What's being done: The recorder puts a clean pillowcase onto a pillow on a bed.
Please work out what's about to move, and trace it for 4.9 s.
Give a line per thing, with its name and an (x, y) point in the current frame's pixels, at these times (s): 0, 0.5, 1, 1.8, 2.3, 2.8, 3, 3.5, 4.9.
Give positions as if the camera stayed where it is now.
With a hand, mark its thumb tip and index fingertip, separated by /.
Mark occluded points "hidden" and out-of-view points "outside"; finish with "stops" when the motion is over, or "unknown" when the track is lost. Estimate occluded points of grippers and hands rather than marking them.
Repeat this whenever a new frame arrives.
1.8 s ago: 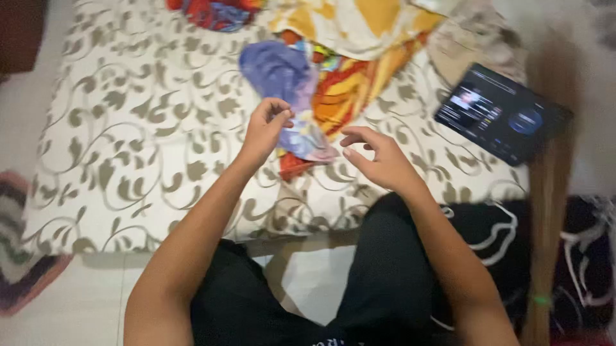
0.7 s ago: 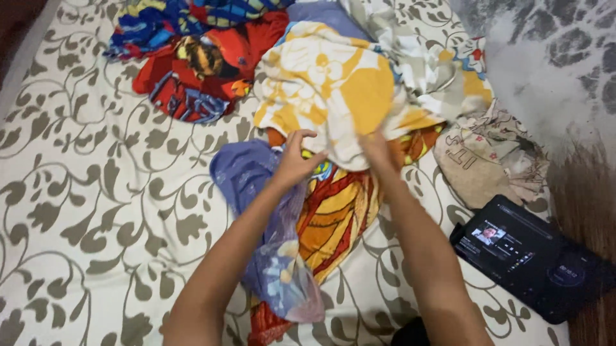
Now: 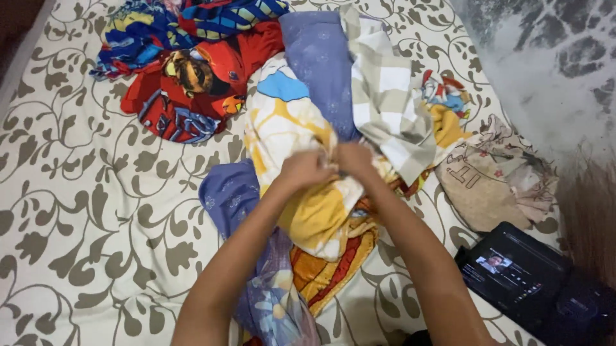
purple floral pillow: (320, 67) (327, 82) (338, 102) (355, 146) (314, 172) stops
yellow, white and orange cartoon blanket: (308, 183) (313, 207) (346, 279) (346, 279) (346, 279) (346, 279) (346, 279) (346, 279) (303, 310)
grey-green and white checked pillowcase: (387, 96) (387, 96) (387, 96) (440, 195) (387, 155) (327, 189) (309, 201) (239, 269) outside
beige printed pillowcase: (496, 181) (496, 181) (496, 181) (496, 181) (476, 171) (379, 137) (371, 160) (241, 189) (142, 262)
left hand: (334, 175)/(325, 157) (287, 175)/(279, 168) (298, 171)/(304, 133) (403, 191)/(403, 169) (326, 158)/(313, 147) (287, 162)/(280, 166) (285, 167)/(276, 155) (156, 200)/(154, 186) (241, 260)/(227, 235)
right hand: (335, 164)/(340, 160) (336, 147)/(358, 113) (333, 199)/(334, 191) (415, 175)/(410, 165) (432, 175)/(433, 176) (334, 178)/(330, 178) (318, 183)/(307, 185) (297, 174)/(303, 158) (312, 231)/(304, 227)

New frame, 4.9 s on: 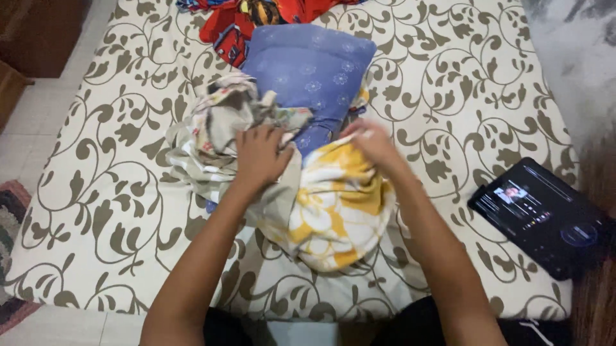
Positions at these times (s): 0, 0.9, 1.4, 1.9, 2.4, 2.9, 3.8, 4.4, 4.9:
purple floral pillow: (308, 77) (308, 77) (301, 82) (228, 98) (270, 98) (233, 109) (281, 105) (295, 158) (295, 158)
purple floral pillowcase: (336, 114) (336, 114) (336, 114) (336, 114) (336, 114) (336, 114) (521, 136) (424, 171) (213, 151)
yellow, white and orange cartoon blanket: (337, 202) (366, 262) (391, 204) (410, 160) (351, 189) (385, 100) (398, 124) stops
grey-green and white checked pillowcase: (241, 178) (202, 294) (202, 294) (202, 294) (202, 294) (202, 294) (202, 294) (189, 177) (133, 212)
beige printed pillowcase: (236, 115) (165, 202) (165, 202) (165, 202) (165, 202) (165, 202) (165, 202) (157, 193) (159, 212)
left hand: (294, 153)/(285, 132) (335, 209)/(335, 181) (243, 157)/(235, 138) (164, 172)/(154, 166) (197, 158)/(192, 151) (155, 166)/(155, 161) (247, 169)/(245, 160) (180, 176)/(173, 173) (201, 193)/(184, 178)
right hand: (353, 140)/(346, 137) (359, 256)/(357, 240) (448, 184)/(439, 177) (475, 153)/(472, 133) (347, 230)/(341, 186) (385, 130)/(387, 96) (482, 139)/(498, 128) (385, 147)/(390, 136) (260, 240)/(238, 192)

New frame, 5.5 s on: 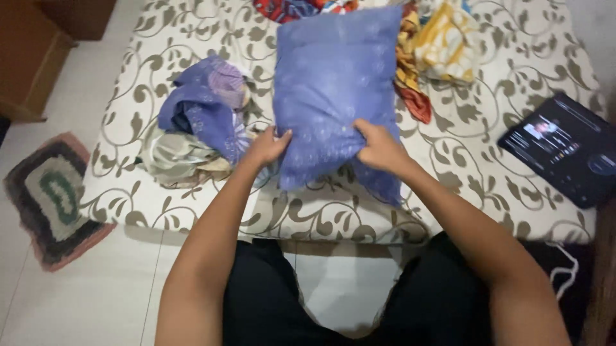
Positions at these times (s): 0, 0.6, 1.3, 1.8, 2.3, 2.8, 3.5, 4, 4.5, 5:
purple floral pillow: (337, 96) (341, 145) (349, 165) (346, 178) (341, 187) (343, 198) (341, 176) (386, 117) (367, 113) (372, 113)
purple floral pillowcase: (207, 104) (207, 104) (207, 104) (207, 104) (275, 82) (364, 120) (235, 77) (228, 83) stops
left hand: (295, 137)/(275, 122) (305, 164)/(298, 145) (298, 177)/(290, 170) (266, 140)/(249, 106) (293, 93)/(289, 84) (336, 140)/(340, 124) (247, 92)/(220, 106) (296, 127)/(293, 133) (299, 160)/(296, 117) (528, 184)/(529, 173)
right hand: (361, 144)/(354, 128) (382, 175)/(382, 154) (398, 167)/(394, 150) (380, 143)/(393, 133) (319, 145)/(325, 116) (355, 126)/(350, 109) (388, 200)/(400, 165) (415, 47)/(425, 22) (415, 157)/(408, 132) (602, 219)/outside

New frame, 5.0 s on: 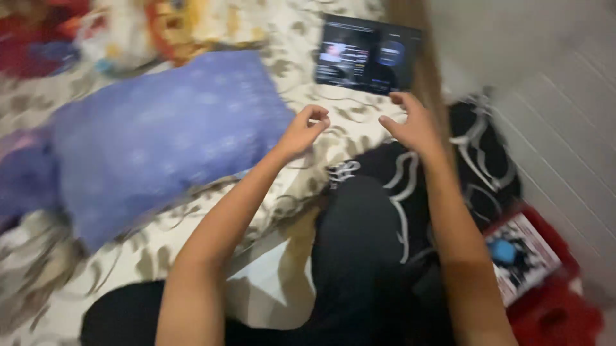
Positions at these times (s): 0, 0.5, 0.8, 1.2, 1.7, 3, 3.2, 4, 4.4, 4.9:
brown stick broom: (425, 67) (429, 87) (420, 77) (120, 114) (206, 88) (145, 145) (132, 126) (157, 149) (224, 80) (254, 87)
left hand: (328, 123)/(326, 113) (353, 123)/(355, 124) (281, 128)/(284, 126) (165, 169)/(164, 165) (168, 178)/(149, 159) (104, 174)/(112, 174) (90, 181)/(98, 182) (123, 187)/(126, 185) (147, 159)/(143, 150) (180, 171)/(171, 157)
right hand: (380, 120)/(392, 92) (434, 159)/(452, 149) (416, 140)/(432, 115) (242, 146)/(211, 125) (273, 122)/(257, 96) (252, 167)/(233, 146) (218, 153)/(192, 125) (272, 160)/(234, 135) (290, 131)/(277, 87) (324, 135)/(309, 94)

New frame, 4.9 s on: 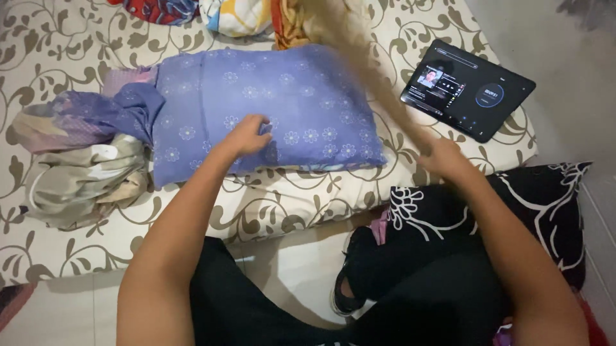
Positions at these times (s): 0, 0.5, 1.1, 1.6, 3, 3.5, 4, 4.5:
brown stick broom: (375, 86) (315, 89) (236, 148) (265, 109) (363, 80) (260, 89) (331, 85) (340, 94)
left hand: (270, 137)/(266, 122) (254, 128)/(244, 119) (217, 169)/(215, 164) (219, 155)/(214, 141) (261, 147)/(257, 135) (230, 158)/(225, 142) (241, 157)/(239, 138) (244, 151)/(242, 141)
right hand: (420, 155)/(423, 111) (383, 152)/(377, 110) (341, 168)/(310, 147) (360, 142)/(336, 116) (391, 145)/(398, 101) (349, 150)/(335, 110) (397, 147)/(393, 114) (397, 156)/(391, 118)

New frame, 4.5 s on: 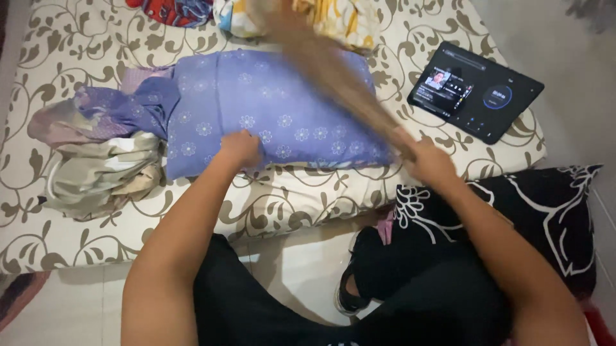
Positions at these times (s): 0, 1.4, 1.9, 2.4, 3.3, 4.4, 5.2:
purple floral pillow: (274, 111) (256, 102) (222, 106) (287, 91) (231, 111) (277, 114) (277, 114)
brown stick broom: (351, 94) (392, 110) (392, 110) (392, 110) (392, 110) (403, 91) (329, 112)
left hand: (255, 151)/(253, 141) (256, 134)/(244, 116) (256, 95)/(251, 82) (235, 55)/(245, 58) (199, 146)/(169, 133) (261, 154)/(265, 126) (262, 154)/(255, 136)
right hand: (406, 157)/(401, 120) (312, 80)/(310, 58) (277, 149)/(275, 155) (332, 90)/(318, 105) (280, 126)/(313, 104) (414, 152)/(427, 124) (396, 144)/(386, 122)

